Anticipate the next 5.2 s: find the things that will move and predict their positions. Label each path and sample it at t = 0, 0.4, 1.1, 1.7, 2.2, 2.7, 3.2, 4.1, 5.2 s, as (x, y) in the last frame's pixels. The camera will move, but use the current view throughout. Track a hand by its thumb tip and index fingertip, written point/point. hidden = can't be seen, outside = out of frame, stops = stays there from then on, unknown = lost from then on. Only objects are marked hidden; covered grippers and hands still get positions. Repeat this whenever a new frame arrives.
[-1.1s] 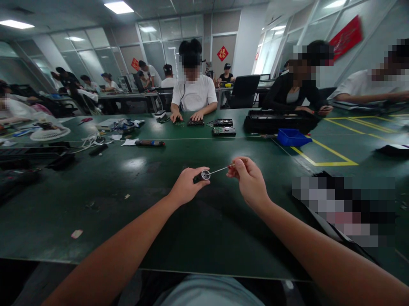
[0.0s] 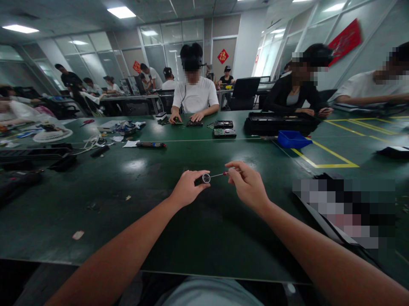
right hand: (230, 168)/(224, 169) (229, 171)/(224, 168) (228, 168)/(226, 172) (227, 168)/(224, 173) (225, 169)/(222, 174) (223, 172)/(220, 175) (226, 171)/(224, 168) (235, 162)/(233, 166) (230, 165)/(229, 169)

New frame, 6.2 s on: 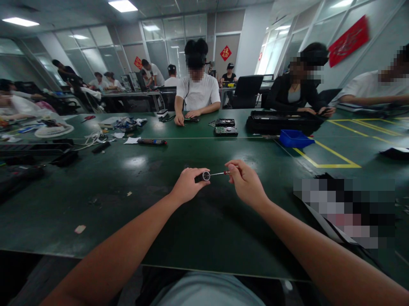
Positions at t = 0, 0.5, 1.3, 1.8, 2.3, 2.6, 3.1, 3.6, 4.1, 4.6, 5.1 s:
black cylindrical device with silver rim: (203, 177) (202, 175) (203, 176) (202, 176) (202, 176) (203, 177) (203, 179) (201, 173) (201, 178) (193, 173) (184, 167)
left hand: (209, 181)/(210, 171) (208, 180)/(208, 169) (209, 182)/(210, 171) (208, 181)/(209, 171) (209, 182)/(209, 171) (209, 183)/(209, 172) (209, 185)/(210, 175) (207, 179)/(207, 169) (209, 178)/(209, 176) (213, 193)/(212, 188) (187, 158)/(187, 156)

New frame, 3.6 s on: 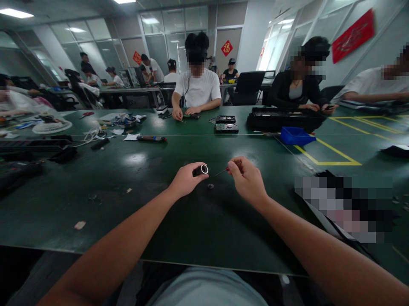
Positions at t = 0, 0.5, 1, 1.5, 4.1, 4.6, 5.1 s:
black cylindrical device with silver rim: (201, 170) (201, 175) (193, 170) (184, 164) (24, 188) (25, 188) (33, 187)
left hand: (207, 176)/(207, 166) (209, 175)/(209, 173) (213, 190)/(212, 185) (187, 155)/(187, 153) (29, 181)/(25, 181) (29, 184)/(26, 181) (42, 182)/(40, 180)

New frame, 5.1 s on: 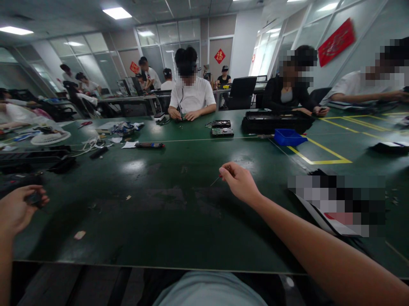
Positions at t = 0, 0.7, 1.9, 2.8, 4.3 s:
black cylindrical device with silver rim: (33, 199) (35, 196) (203, 180) stops
small red-handled screwdriver: (220, 175) (221, 175) (234, 176) (226, 172) (223, 176)
left hand: (43, 194)/(41, 191) (39, 193)/(37, 188) (209, 187)/(212, 179) (212, 187)/(212, 175) (211, 187)/(212, 174)
right hand: (221, 169)/(221, 173) (221, 168)/(220, 172) (237, 159)/(236, 169) (230, 164)/(228, 166) (225, 172)/(223, 168)

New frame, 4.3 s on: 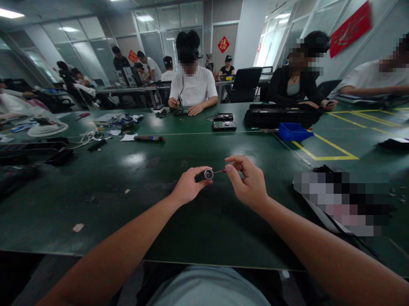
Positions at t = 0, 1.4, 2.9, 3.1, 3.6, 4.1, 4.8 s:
right hand: (227, 167)/(225, 162) (232, 156)/(227, 160) (226, 161)/(221, 166) (227, 164)/(220, 161) (225, 164)/(224, 162) (230, 154)/(227, 163) (225, 160)/(224, 163)

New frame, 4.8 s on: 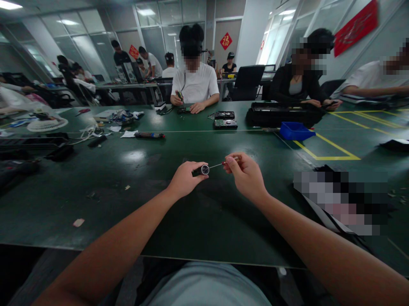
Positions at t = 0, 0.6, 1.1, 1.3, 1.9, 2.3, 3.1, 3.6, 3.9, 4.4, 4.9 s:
right hand: (227, 158)/(225, 161) (223, 167)/(219, 169) (224, 164)/(219, 165) (223, 164)/(218, 160) (224, 163)/(219, 164) (222, 163)/(221, 165) (232, 154)/(228, 161) (222, 162)/(225, 169) (223, 164)/(220, 163) (226, 162)/(221, 161) (232, 152)/(229, 160)

